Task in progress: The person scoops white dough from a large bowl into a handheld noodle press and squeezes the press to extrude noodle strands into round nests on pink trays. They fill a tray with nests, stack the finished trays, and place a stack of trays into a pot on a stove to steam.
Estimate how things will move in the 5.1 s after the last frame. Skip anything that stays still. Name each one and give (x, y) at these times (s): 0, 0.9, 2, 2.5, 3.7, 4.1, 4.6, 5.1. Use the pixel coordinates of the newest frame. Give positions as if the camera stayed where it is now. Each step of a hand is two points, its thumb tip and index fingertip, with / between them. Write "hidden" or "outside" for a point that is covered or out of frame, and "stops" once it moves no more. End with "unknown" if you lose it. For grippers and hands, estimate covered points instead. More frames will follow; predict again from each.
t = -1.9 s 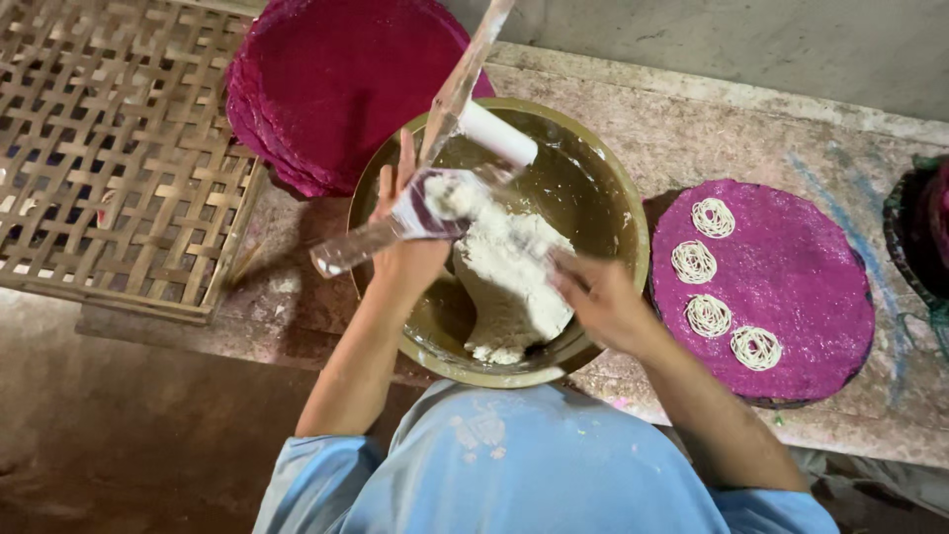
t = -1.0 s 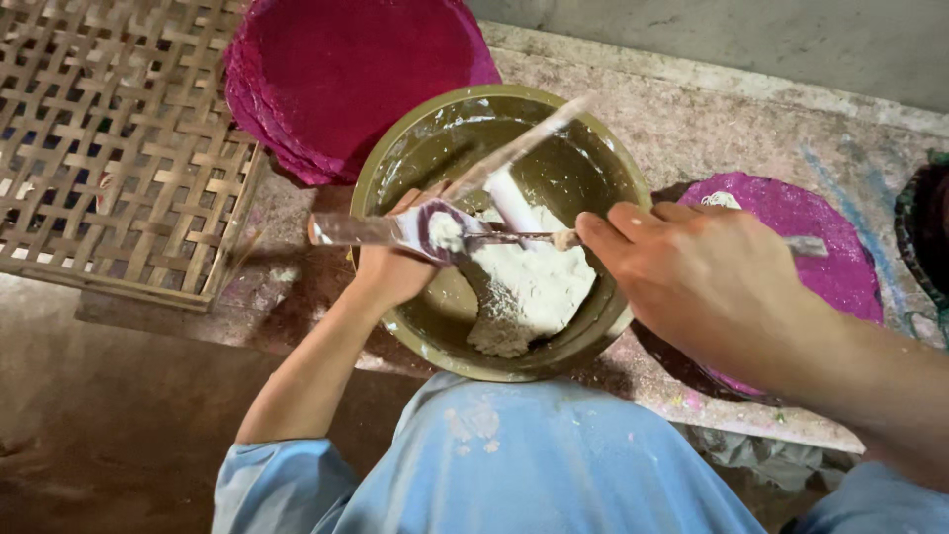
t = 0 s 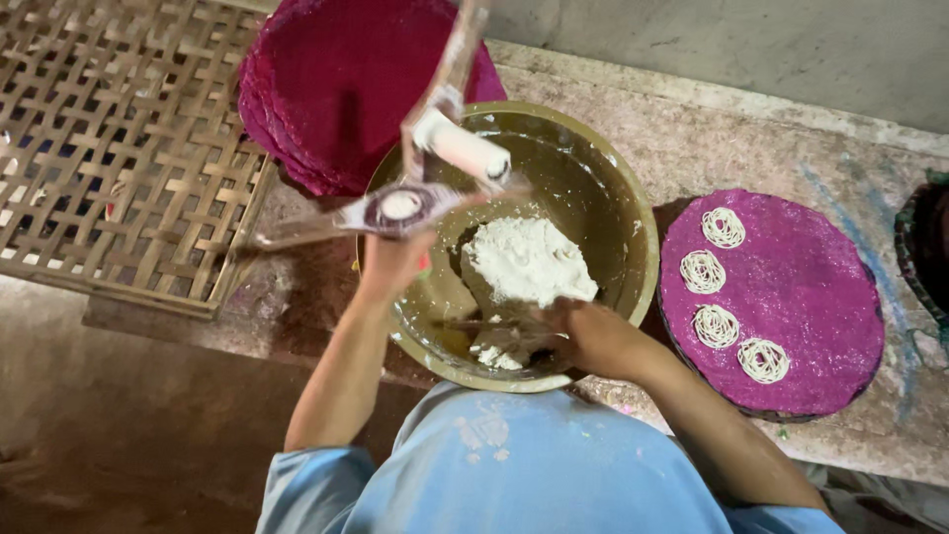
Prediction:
wooden noodle press: (418, 175) (510, 303) outside (941, 329) (869, 314) (849, 302) (878, 289) (859, 265)
dough-covered knife: (504, 325) hidden (548, 321) stops
round tray with purple mesh: (771, 303) (771, 303) (830, 292) (808, 278) stops
left hand: (440, 228)/(431, 203) (495, 355)/(515, 284) (719, 314)/(705, 274) (848, 230)/(856, 207) (769, 232)/(796, 236) (733, 248)/(764, 277) (802, 289)/(790, 260) (767, 176)/(794, 193)
right hand: (554, 341)/(533, 298) (550, 345)/(563, 268) outside outside/(909, 373) (924, 347)/(909, 388) (930, 342)/(897, 369) outside/(896, 357) (907, 297)/(884, 329)

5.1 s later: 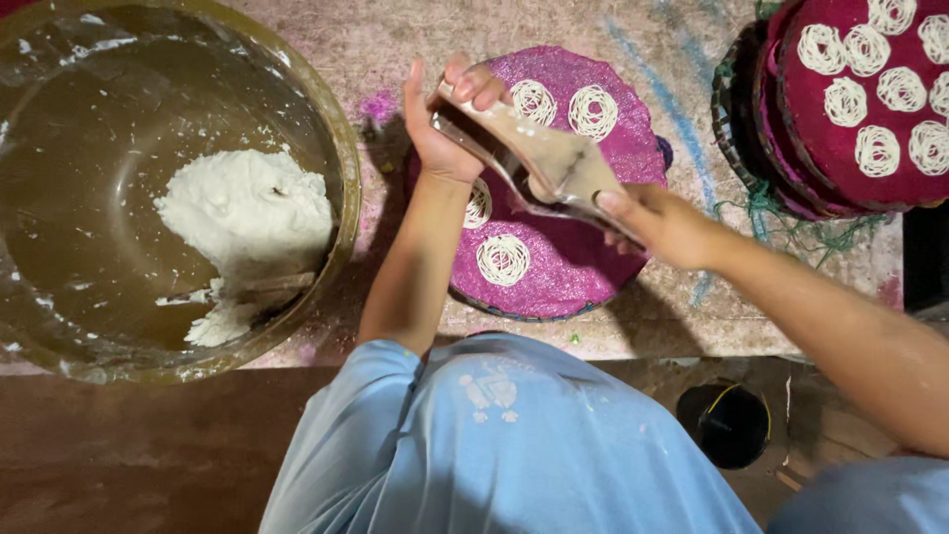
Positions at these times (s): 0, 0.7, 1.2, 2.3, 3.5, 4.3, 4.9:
wooden noodle press: (552, 168) (570, 155) (577, 139) (611, 105) (652, 95) (599, 242) (614, 216)
left hand: (414, 67)/(448, 88) (437, 62)/(470, 79) (494, 121)/(525, 140) outside/(518, 31) (555, 117)/(547, 82) (487, 138)/(515, 172) (506, 113)/(529, 146)
right hand: (609, 198)/(612, 233) (630, 179)/(636, 218) (629, 175)/(627, 202) (658, 129)/(660, 170) (695, 139)/(690, 166) (655, 263)/(655, 292) (670, 249)/(665, 258)

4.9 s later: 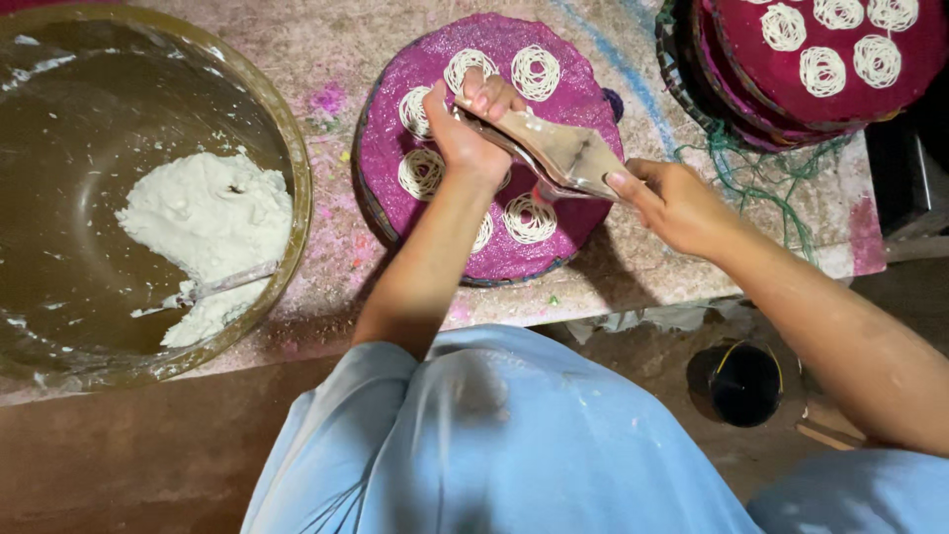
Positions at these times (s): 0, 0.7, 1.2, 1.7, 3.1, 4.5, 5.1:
wooden noodle press: (560, 157) (595, 131) (428, 281) (94, 492) outside outside outside
dough-covered knife: (211, 289) (211, 289) (211, 289) (211, 289) (173, 299) outside outside
left hand: (440, 71)/(467, 99) (513, 207)/(499, 158) (431, 293)/(430, 227) (128, 441)/(161, 401) outside (35, 267)/outside (34, 267)/outside
right hand: (618, 179)/(620, 194) (643, 170)/(637, 193) (526, 316)/(518, 256) (119, 481)/(191, 436) (233, 319)/(214, 296) (17, 276)/(4, 259) outside

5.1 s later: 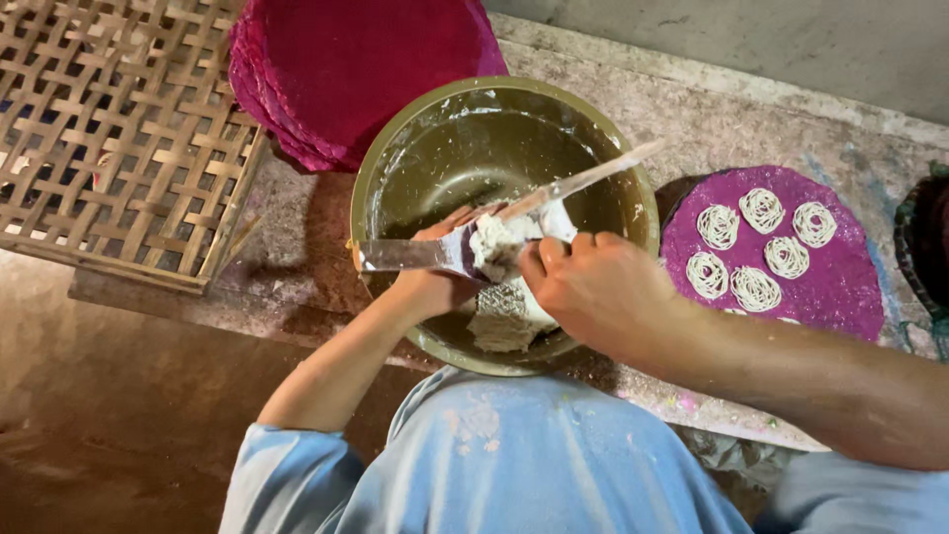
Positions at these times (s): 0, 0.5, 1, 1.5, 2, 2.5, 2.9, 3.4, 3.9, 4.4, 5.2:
wooden noodle press: (492, 230) (481, 222) (436, 171) (428, 154) (571, 252) (491, 316) (540, 283) outside outside (905, 321) (869, 309)
dough-covered knife: (512, 255) (507, 252) (479, 250) (497, 250) (538, 270) (578, 288) (608, 302) stops
round tray with purple mesh: (771, 264) (771, 264) (771, 264) (771, 264) (771, 264) (771, 264) (771, 264) (762, 275) (750, 266) (774, 269) (774, 269)
left hand: (502, 267)/(510, 219) (482, 244)/(481, 183) (444, 190)/(431, 139) (440, 194)/(405, 123) (536, 329)/(559, 292) (513, 341)/(524, 310) (539, 317)/(532, 245) (665, 344)/(637, 300) (670, 247)/(659, 215) (822, 211)/(865, 214) (776, 210)/(798, 223)
right hand: (568, 272)/(548, 247) (575, 278)/(550, 246) (535, 286)/(518, 248) (544, 285)/(523, 248) (651, 201)/(592, 170) (536, 343)/(521, 315) (612, 395)/(561, 349) outside outside/(923, 364) outside/(904, 392) (919, 341)/(899, 386)

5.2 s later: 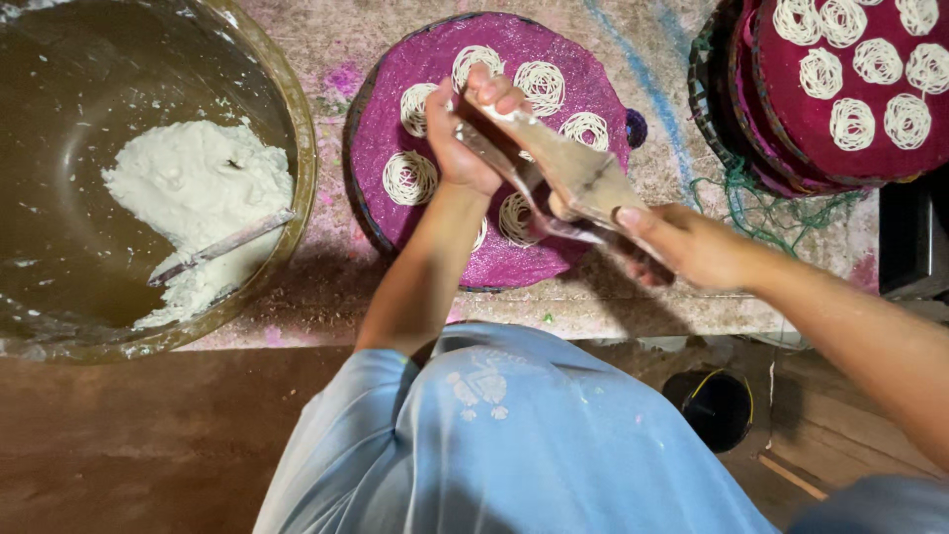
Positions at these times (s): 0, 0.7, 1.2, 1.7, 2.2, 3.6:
wooden noodle press: (571, 185) (597, 148) (634, 176) (631, 155) (631, 145) (694, 233)
left hand: (442, 75)/(471, 88) (509, 154)/(503, 134) (525, 50)/(559, 74) (526, 44)/(551, 73) (531, 46)/(567, 57) (381, 221)/(356, 191)
right hand: (625, 213)/(629, 264) (645, 199)/(632, 224) (699, 202)/(671, 250) (688, 186)/(688, 229) (695, 174)/(688, 213) (667, 225)/(708, 198)

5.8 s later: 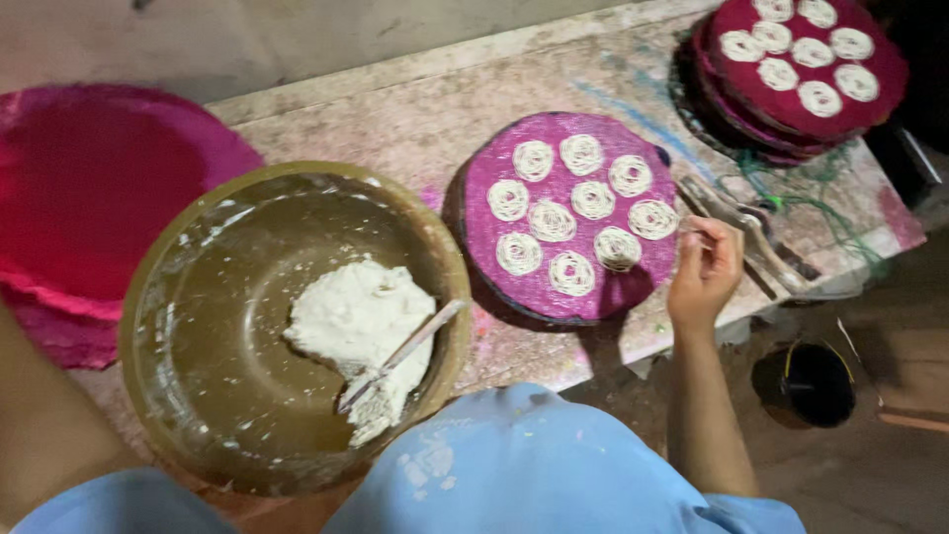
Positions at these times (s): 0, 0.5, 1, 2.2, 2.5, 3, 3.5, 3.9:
wooden noodle press: (749, 237) (749, 237) (749, 237) (734, 224) (742, 226) (661, 255) (630, 253) (623, 248)
round red mesh sheet: hidden (263, 72) (619, 126) (575, 210) stops
right hand: (693, 235)/(694, 224) (659, 208)/(658, 191) (700, 147)/(662, 140) (743, 277)/(795, 222) (756, 267)/(783, 248) (728, 263)/(706, 297) (679, 251)/(692, 277) (675, 246)/(689, 273)

